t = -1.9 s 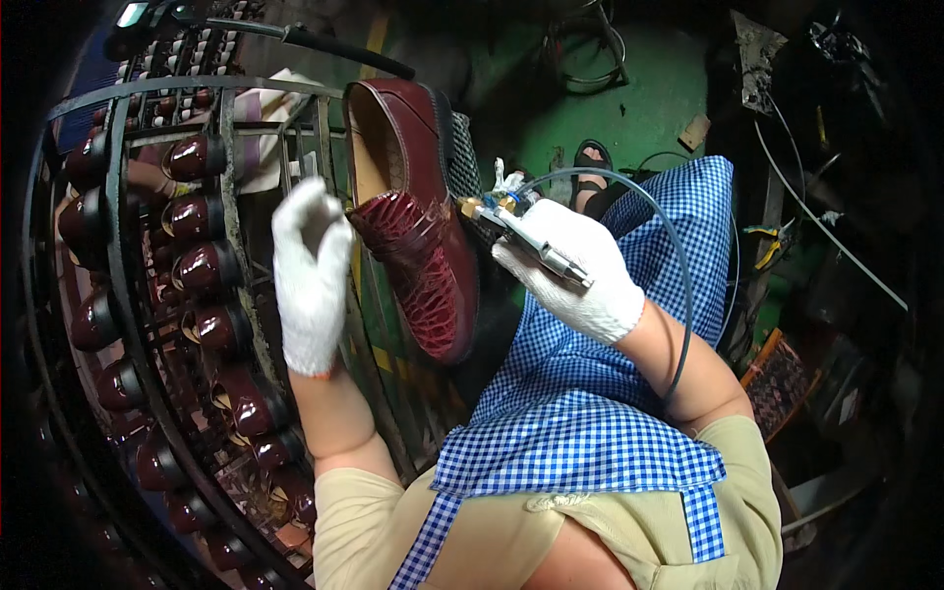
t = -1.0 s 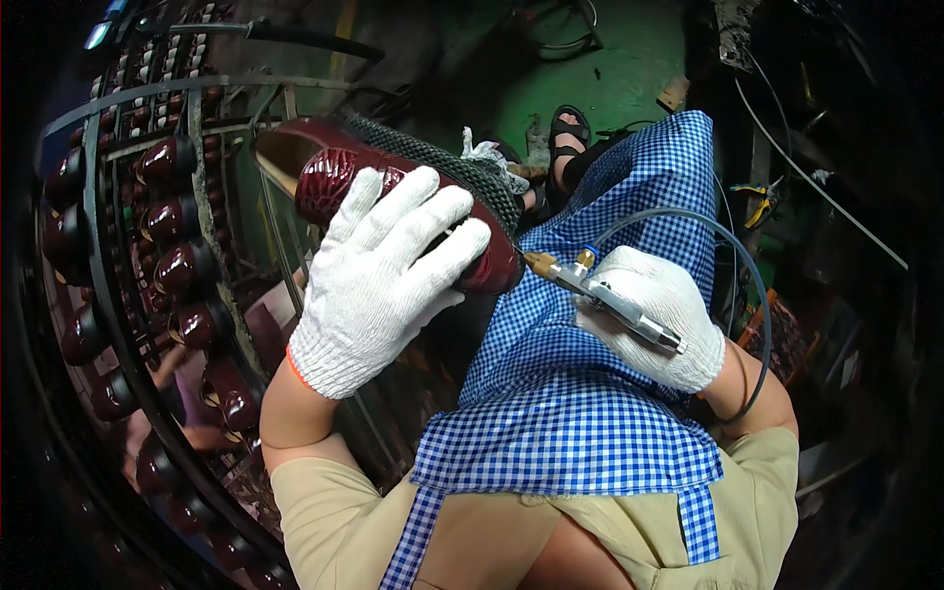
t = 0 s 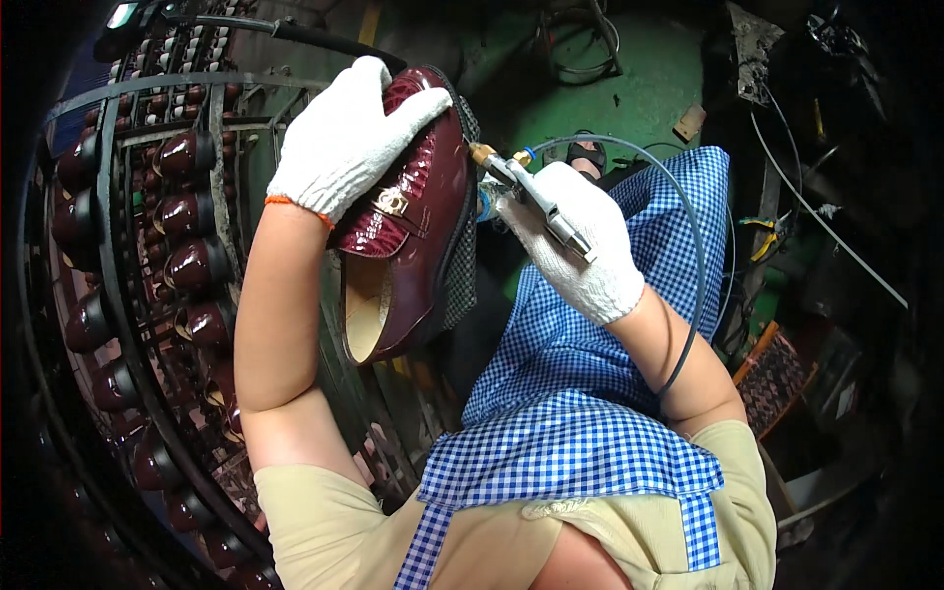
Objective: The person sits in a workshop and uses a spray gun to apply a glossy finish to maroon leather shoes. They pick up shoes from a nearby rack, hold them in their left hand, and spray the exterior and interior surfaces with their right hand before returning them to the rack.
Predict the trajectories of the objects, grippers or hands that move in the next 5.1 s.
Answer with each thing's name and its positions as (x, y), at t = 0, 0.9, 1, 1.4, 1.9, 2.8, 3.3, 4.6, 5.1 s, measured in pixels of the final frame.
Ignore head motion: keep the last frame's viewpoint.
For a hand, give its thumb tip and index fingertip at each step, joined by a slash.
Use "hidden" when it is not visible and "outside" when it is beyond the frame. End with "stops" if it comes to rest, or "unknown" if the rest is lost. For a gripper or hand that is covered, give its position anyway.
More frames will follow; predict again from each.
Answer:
metal spray gun with hose: (534, 199) (513, 343) (519, 351) (591, 232) (545, 160) (531, 96) (533, 104) (510, 177) (534, 174)
maroon leather loafer: (406, 214) (404, 212) (400, 215) (399, 226) (266, 270) (255, 558) (256, 544) hidden hidden
maroon leather loafer: hidden hidden hidden hidden outside outside (283, 585) (354, 171) (363, 160)
black mesh swivel shoe stand: (465, 236) (453, 134) stops
left hand: (436, 98)/(378, 94) (414, 112)/(355, 85) (399, 108)/(348, 89) (405, 350)/(383, 316) (390, 420)/(379, 429) (267, 573)/(267, 572) (285, 585)/(290, 584) (438, 236)/(425, 265) (438, 254)/(417, 253)
right hand: (503, 209)/(512, 194) (497, 350)/(504, 338) (510, 354)/(515, 339) (561, 245)/(571, 219) (524, 153)/(528, 112) (517, 99)/(517, 58) (515, 108)/(516, 64) (484, 192)/(494, 148) (515, 194)/(525, 175)

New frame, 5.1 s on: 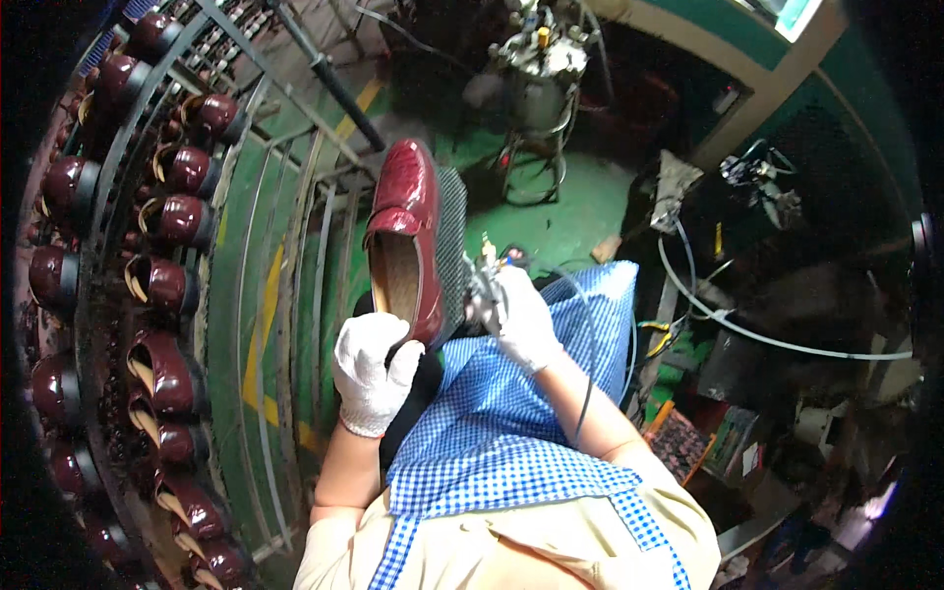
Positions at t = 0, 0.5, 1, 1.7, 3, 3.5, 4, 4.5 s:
metal spray gun with hose: (491, 288) (499, 302) (496, 329) (516, 354) (523, 256) (506, 259) (509, 317) (538, 362)
maroon leather loafer: (406, 239) (408, 245) (411, 246) (433, 249) (432, 237) (411, 249) (407, 258) (435, 253)
black mesh swivel shoe stand: (450, 243) (450, 243) (450, 243) (445, 244) (480, 222) (479, 216) (469, 216) (468, 208)
left hand: (416, 340)/(402, 334) (386, 362)/(383, 348) (372, 366)/(374, 352) (395, 357)/(421, 340) (426, 161)/(409, 131) (394, 360)/(357, 301) (385, 387)/(385, 348) (430, 360)/(472, 327)
right hand: (472, 302)/(484, 287) (482, 311)/(490, 301) (473, 345)/(481, 333) (492, 368)/(504, 359) (492, 261)/(501, 254) (479, 266)/(489, 255) (486, 321)/(496, 316) (517, 373)/(526, 363)

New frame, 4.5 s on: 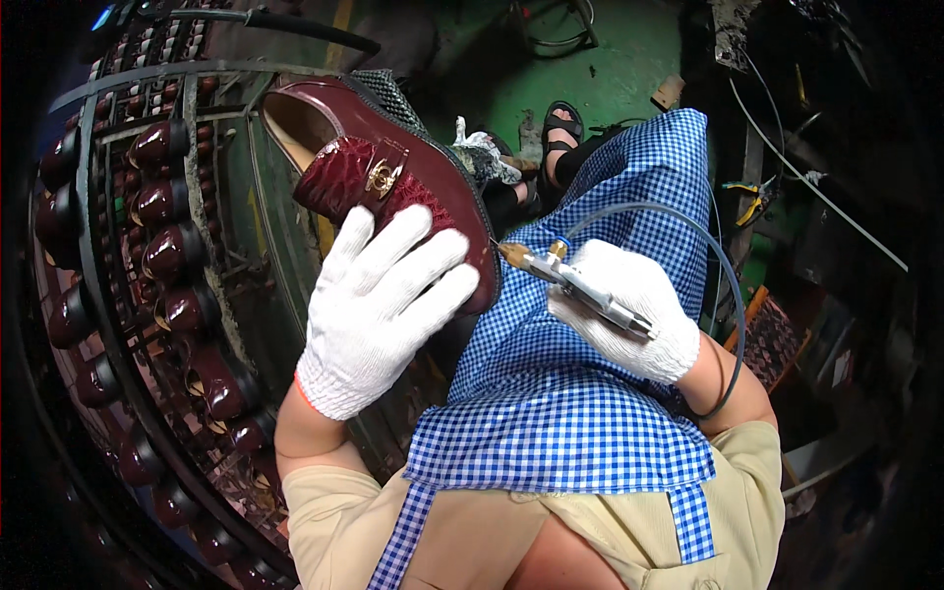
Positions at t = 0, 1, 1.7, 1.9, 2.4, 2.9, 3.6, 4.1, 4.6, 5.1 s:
metal spray gun with hose: (578, 288) (559, 105) (465, 226) (456, 266) (590, 166) (590, 154) (558, 166) (526, 173) (585, 53) (509, 178)
maroon leather loafer: (386, 184) (443, 69) (362, 172) (368, 171) (361, 159) (402, 165) (399, 192) stops
black mesh swivel shoe stand: (398, 111) (463, 128) (429, 158) (452, 118) stops
left hand: (432, 312)/(464, 269) (462, 47)/(403, 42) (396, 28)/(337, 39) (402, 18)/(337, 46) (316, 199)/(286, 162) (300, 206)/(315, 163) (408, 240)/(372, 223) (411, 235)/(372, 228) (401, 235)/(361, 231) (399, 227)/(370, 217)
right hand: (548, 308)/(562, 291) (516, 121)/(528, 109) (445, 234)/(447, 210) (440, 273)/(443, 258) (563, 176)/(571, 160) (564, 156)/(569, 136) (518, 181)/(524, 160) (493, 189)/(495, 168) (548, 81)/(545, 66) (500, 183)/(501, 164)

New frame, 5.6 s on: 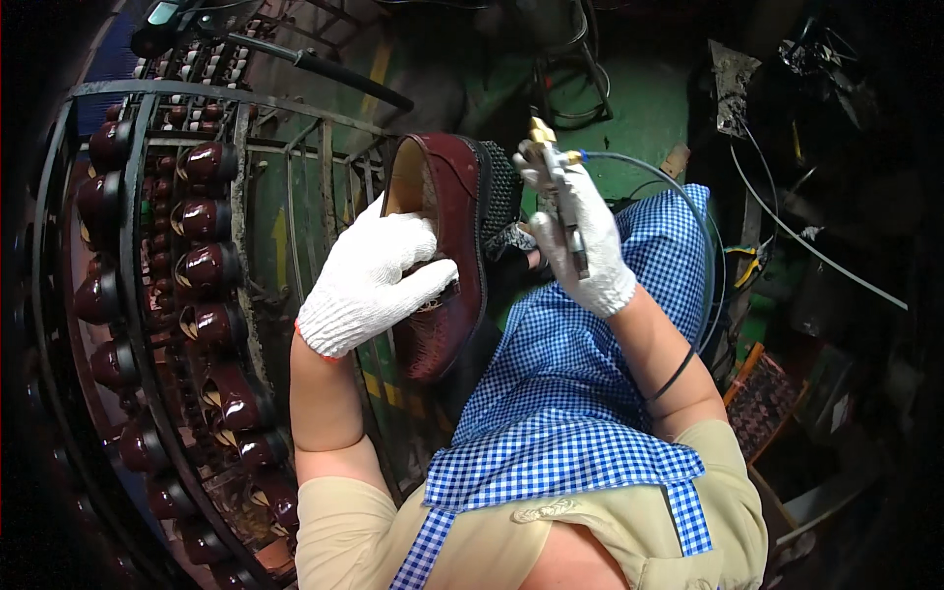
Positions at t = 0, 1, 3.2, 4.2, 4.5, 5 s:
metal spray gun with hose: (558, 195) (609, 158) (563, 116) (553, 101) (539, 128) (533, 160)
maroon leather loafer: (445, 248) (345, 341) (260, 578) (260, 578) (260, 578) hidden
maroon leather loafer: hidden (290, 581) (312, 533) (346, 554) (341, 482) (423, 136)
left hand: (447, 273)/(422, 264) (329, 392)/(331, 362) (336, 530)/(303, 533) (354, 588)/outside (349, 547)/(336, 549) (483, 213)/(463, 213)
right hand: (525, 218)/(533, 175) (592, 167)/(587, 136) (544, 120)/(541, 97) (529, 120)/(545, 100) (518, 153)/(528, 132) (509, 180)/(517, 157)

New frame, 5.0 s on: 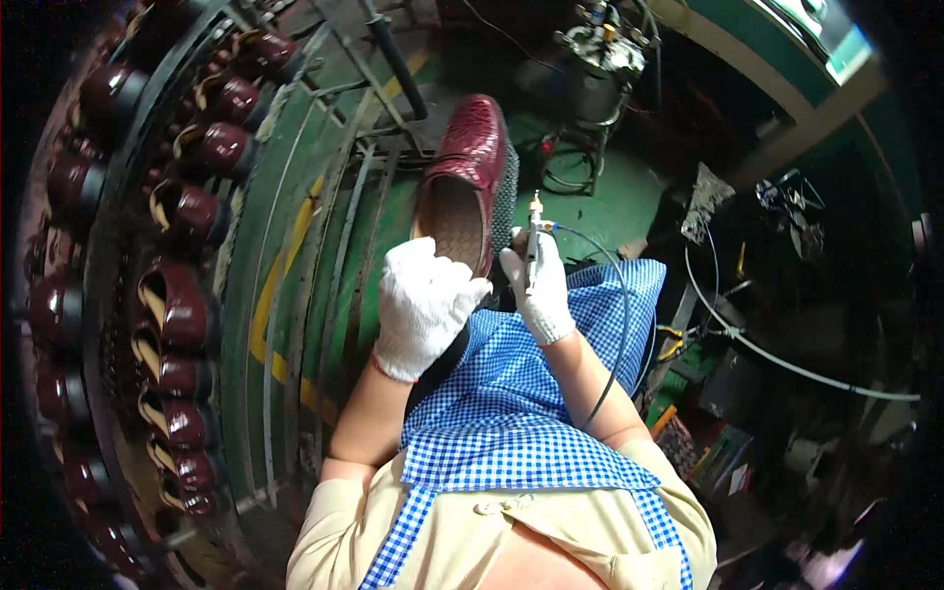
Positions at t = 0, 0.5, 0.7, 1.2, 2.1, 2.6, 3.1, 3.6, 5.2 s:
metal spray gun with hose: (533, 243) (517, 268) (513, 273) (532, 309) (560, 333) (595, 313) (578, 222) (562, 239) (580, 351)
maroon leather loafer: (463, 192) (456, 198) (449, 203) (446, 201) (470, 208) (532, 215) (478, 218) (465, 201) (473, 212)
black mesh swivel shoe stand: (503, 206) (503, 206) (503, 206) (503, 206) (502, 216) (516, 210) (529, 204) (525, 206) (488, 163)
left hand: (485, 286)/(467, 279) (425, 320)/(423, 297) (421, 322)/(420, 298) (411, 319)/(411, 295) (446, 305)/(475, 283) (527, 240)/(540, 218) (546, 135)/(519, 118) (402, 260)/(391, 192) (492, 320)/(529, 272)
right hand: (504, 254)/(519, 235) (507, 275)/(516, 264) (504, 285)/(514, 277) (510, 322)/(518, 314) (533, 344)/(543, 339) (570, 312)/(576, 309) (555, 222)/(561, 225) (548, 233)/(552, 234) (554, 360)/(566, 351)

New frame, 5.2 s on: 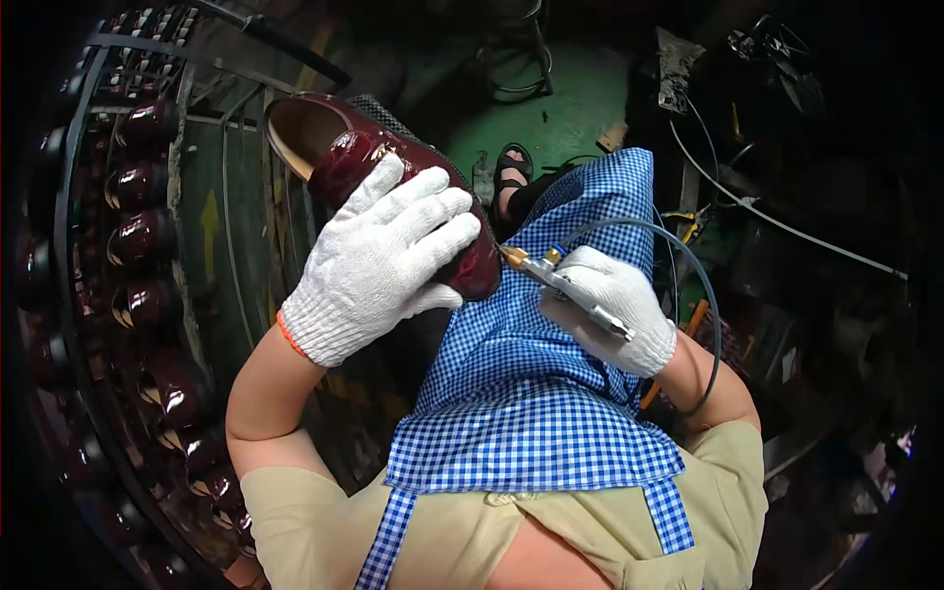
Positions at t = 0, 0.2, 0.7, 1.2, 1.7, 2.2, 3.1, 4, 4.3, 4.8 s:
metal spray gun with hose: (569, 292) (592, 282) (594, 188) (507, 127) (455, 215) (475, 242) (501, 205) (470, 223) (462, 224) (562, 181)
maroon leather loafer: (383, 177) (382, 161) (345, 157) (386, 168) (370, 164) (365, 166) (326, 184) (337, 173) (340, 170) (349, 162)
black mesh swivel shoe stand: (381, 115) (389, 128) (405, 154) (421, 179) (423, 155) (404, 169) stops
left hand: (449, 293)/(469, 223) (482, 265)/(487, 181) (514, 143)/(471, 97) (450, 45)/(391, 46) (419, 39)/(354, 41) (399, 46)/(349, 39) (333, 253)/(345, 252) (362, 254)/(357, 255) (366, 255)/(354, 252) (344, 263)/(336, 253)
right hand: (541, 311)/(552, 297) (567, 302)/(575, 287) (567, 195)/(572, 187) (477, 138)/(489, 132) (434, 227)/(441, 208) (464, 251)/(464, 234) (475, 216)/(484, 206) (437, 237)/(440, 226) (432, 246)/(443, 237) (531, 194)/(533, 182)

